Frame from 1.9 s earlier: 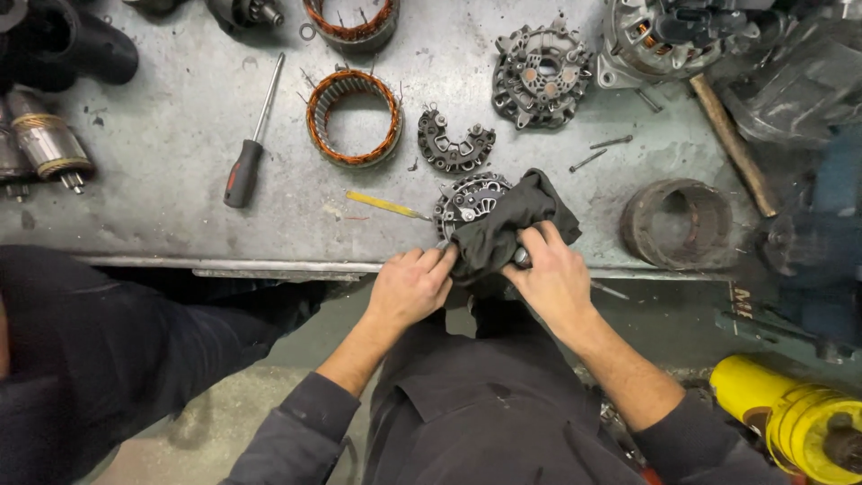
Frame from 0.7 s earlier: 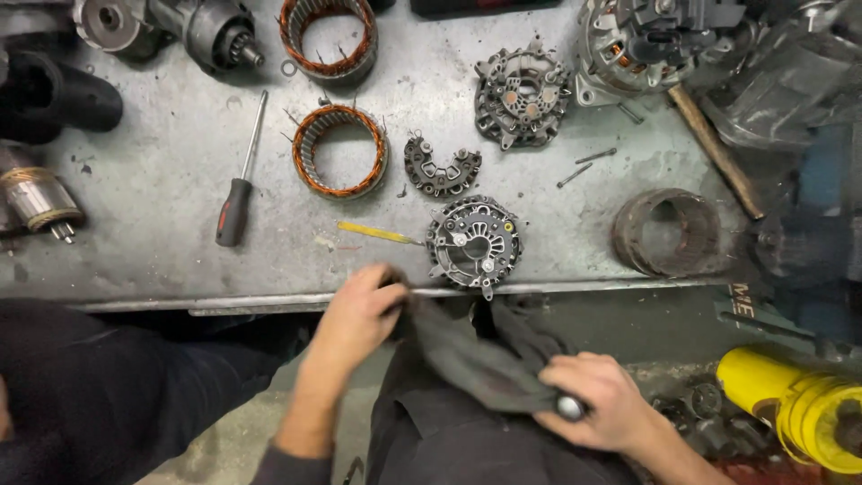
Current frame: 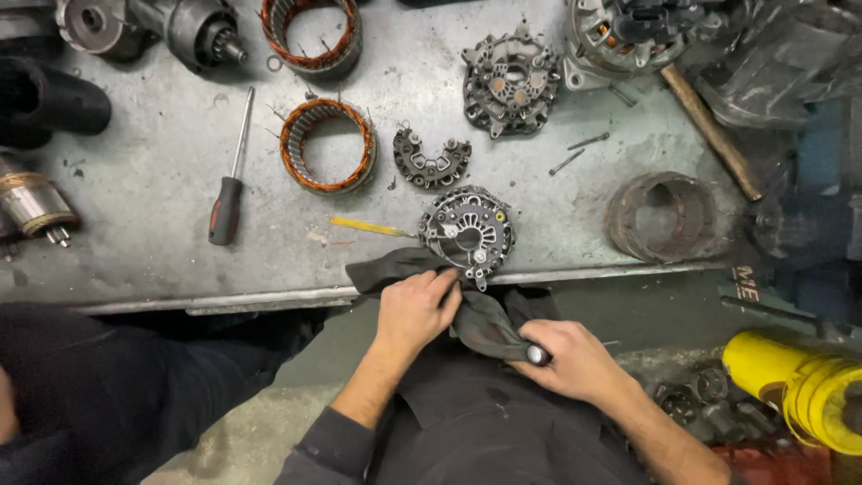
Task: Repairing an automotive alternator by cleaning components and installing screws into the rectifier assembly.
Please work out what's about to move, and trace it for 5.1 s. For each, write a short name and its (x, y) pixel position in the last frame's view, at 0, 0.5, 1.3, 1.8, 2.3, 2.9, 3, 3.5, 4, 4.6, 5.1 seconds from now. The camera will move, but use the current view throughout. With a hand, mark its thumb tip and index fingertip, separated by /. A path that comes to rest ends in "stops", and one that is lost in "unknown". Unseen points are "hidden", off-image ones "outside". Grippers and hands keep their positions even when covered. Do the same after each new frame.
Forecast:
dark grey rag: (465, 307) (456, 268) (441, 266) (400, 236) (387, 222) (347, 216) (344, 216) (321, 218) stops
screwdriver with metal end cap: (537, 354) (531, 274) (547, 272) (526, 293) (582, 243) (457, 173) (462, 175) (437, 163) (407, 188) (407, 192) (394, 191)
round alternator housing with rectifier: (467, 234) (467, 234) (467, 234) (467, 234) (467, 234) (427, 218) (425, 215) (430, 220) (440, 227) (434, 241) (434, 241)
left hand: (455, 286)/(454, 270) (458, 284)/(471, 259) (400, 247)/(399, 235) (429, 265)/(419, 245) (368, 223)/(331, 187) (473, 257)/(407, 175) (474, 257)/(407, 173) (465, 221)/(418, 161) (437, 193)/(431, 165) (441, 193)/(432, 158) (424, 190)/(416, 173)
right hand: (512, 361)/(521, 338) (511, 282)/(522, 223) (514, 287)/(531, 225) (497, 298)/(515, 289) (550, 242)/(542, 250) (472, 147)/(465, 181) (475, 148)/(469, 182) (448, 156)/(436, 176) (427, 206)/(423, 169) (420, 216)/(443, 173) (419, 202)/(413, 194)

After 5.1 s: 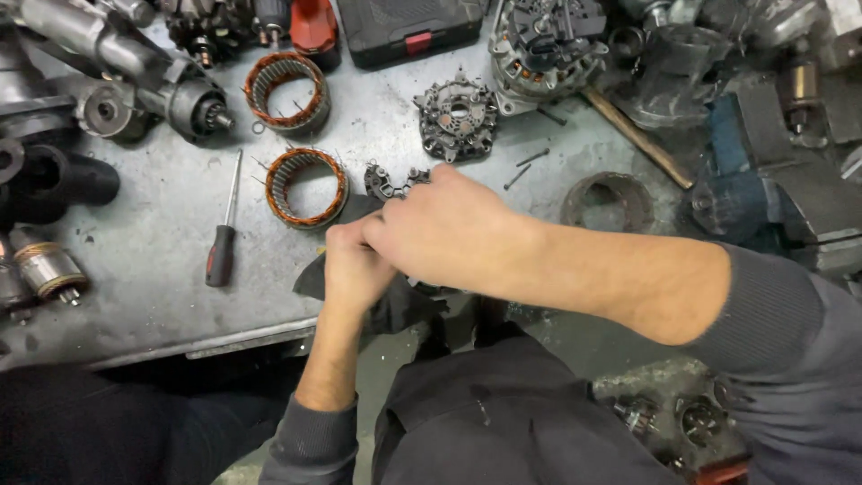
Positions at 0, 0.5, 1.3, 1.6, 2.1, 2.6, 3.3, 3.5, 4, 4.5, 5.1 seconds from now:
screwdriver with metal end cap: (381, 243) (370, 244) hidden hidden hidden hidden hidden hidden hidden hidden (360, 238)
round alternator housing with rectifier: (424, 286) (424, 286) (424, 286) (424, 286) (424, 286) (424, 286) (424, 286) (424, 286) (424, 286) (414, 276) (410, 262)
left hand: (407, 242)/(398, 229) (400, 244)/(392, 226) (397, 235)/(393, 216) (393, 234)/(380, 223) (378, 234)/(369, 223) (388, 228)/(383, 224) (379, 203)/(370, 204) (377, 208)/(365, 203) (377, 211)/(367, 202) (405, 272)/(345, 246) (420, 303)/(358, 238)
right hand: (404, 248)/(398, 242) (394, 247)/(399, 241) (366, 239)/(370, 247) (358, 250)/(376, 242) (357, 251)/(347, 234) (353, 250)/(379, 229) (352, 241)/(383, 219) (367, 239)/(366, 216) (367, 230)/(370, 217) (358, 233)/(363, 208) (365, 244)/(357, 218)

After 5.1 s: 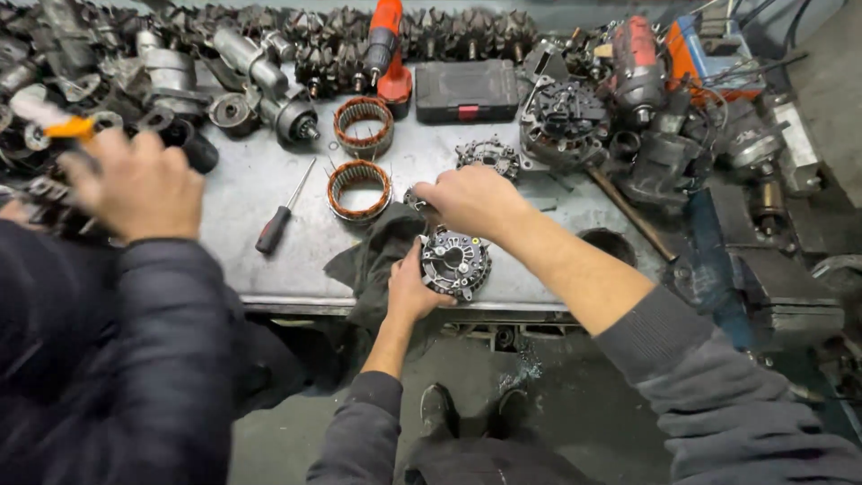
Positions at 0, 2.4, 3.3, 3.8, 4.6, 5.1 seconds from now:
screwdriver with metal end cap: (428, 210) hidden (404, 201) (421, 196) (515, 249) (486, 233)
round alternator housing with rectifier: (454, 261) hidden (432, 260) (434, 266) (435, 259) (440, 261)
right hand: (431, 215)/(430, 195) (426, 185)/(421, 174) (382, 211)/(389, 220) (414, 187)/(419, 224) (550, 229)/(517, 264) (492, 222)/(488, 228)

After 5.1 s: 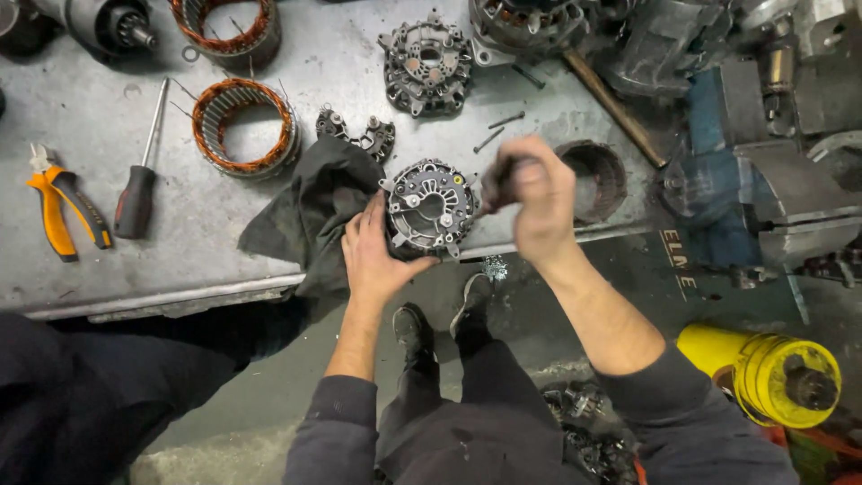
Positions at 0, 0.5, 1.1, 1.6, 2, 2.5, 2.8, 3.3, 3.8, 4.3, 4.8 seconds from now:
screwdriver with metal end cap: (508, 181) (469, 175) (456, 170) (452, 172) (445, 172) (440, 175) (443, 180) (451, 177) (451, 177) (444, 180) (437, 183)
round alternator housing with rectifier: (430, 207) (419, 179) (435, 185) (445, 212) (438, 210) (431, 212) stops
left hand: (434, 264)/(379, 192) (479, 212)/(450, 157) (471, 201)/(460, 170) (463, 192)/(448, 172) (463, 189)/(448, 173) (462, 179)/(450, 168) (462, 184)/(452, 165) (474, 199)/(451, 181) (481, 192)/(454, 177) (441, 175)/(425, 150) (458, 177)/(444, 159)
right hand: (521, 168)/(502, 170) (470, 186)/(496, 152) (459, 188)/(472, 164) (447, 196)/(479, 168) (458, 181)/(472, 165) (445, 190)/(471, 170) (446, 196)/(476, 175) (475, 183)/(468, 165) (464, 188)/(477, 167) (415, 192)/(430, 185) (444, 189)/(440, 189)

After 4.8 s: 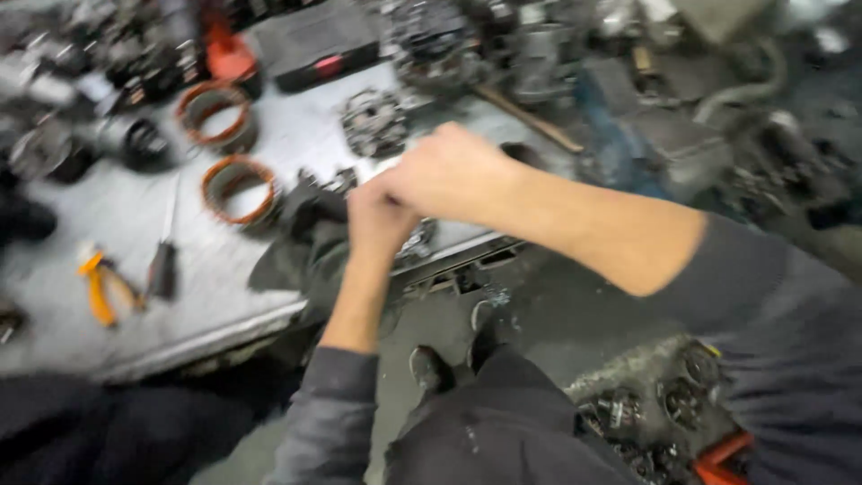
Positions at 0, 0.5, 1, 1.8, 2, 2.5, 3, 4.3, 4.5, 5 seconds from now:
dark grey rag: (307, 247) (307, 247) (307, 247) (307, 247) (307, 247) (307, 247) (305, 256) (321, 267) (318, 262) (313, 268)
screwdriver with metal end cap: (410, 193) (405, 196) (409, 208) (424, 207) (427, 212) (448, 216) (426, 211) hidden hidden hidden
round alternator housing with rectifier: (415, 230) (415, 230) (415, 230) (415, 230) (387, 228) (394, 228) stops
left hand: (429, 191)/(415, 178) (431, 201)/(419, 187) (436, 218)/(426, 206) (365, 263)/(333, 230) (401, 274)/(341, 230) (396, 274)/(349, 231) (380, 279)/(354, 249) (390, 295)/(389, 269) (392, 284)/(393, 258) (394, 286)/(389, 276)
right hand: (415, 195)/(413, 197) (415, 200)/(438, 180) (428, 205)/(429, 184) (447, 205)/(451, 185) (432, 211)/(454, 188) (448, 221)/(444, 193) (435, 207)/(437, 179) (449, 213)/(445, 202) (435, 220)/(432, 210) (434, 209)/(427, 199)

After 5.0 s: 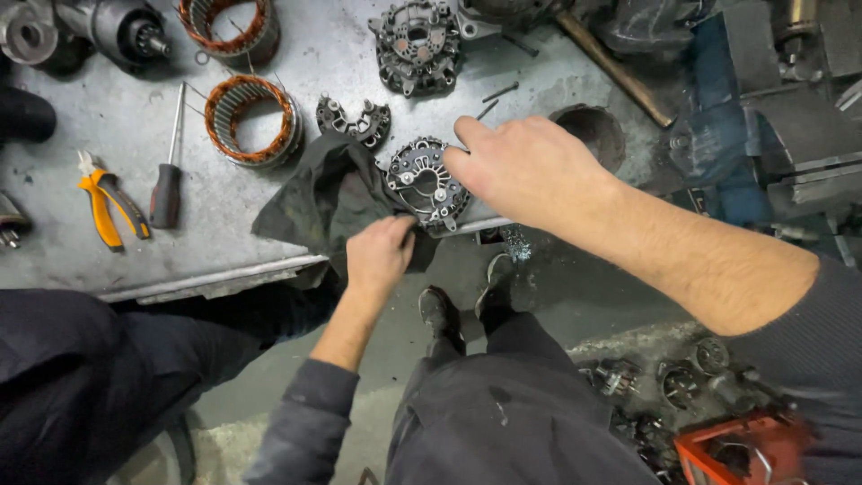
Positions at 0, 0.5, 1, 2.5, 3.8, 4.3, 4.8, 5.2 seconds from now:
dark grey rag: (330, 202) (339, 190) (345, 198) (345, 188) (347, 184) (341, 189) stops
left hand: (416, 235)/(412, 223) (428, 239)/(430, 203) (432, 248)/(431, 205) (406, 241)/(417, 194) (408, 232)/(430, 192) (407, 240)/(410, 202) (406, 224)/(415, 190) (388, 220)/(409, 190)
right hand: (485, 173)/(479, 159) (478, 170)/(476, 156) (484, 166)/(478, 152) (485, 166)/(481, 154) (496, 160)/(489, 149) (500, 159)/(492, 149) (500, 162)/(493, 148) (503, 158)/(491, 140)

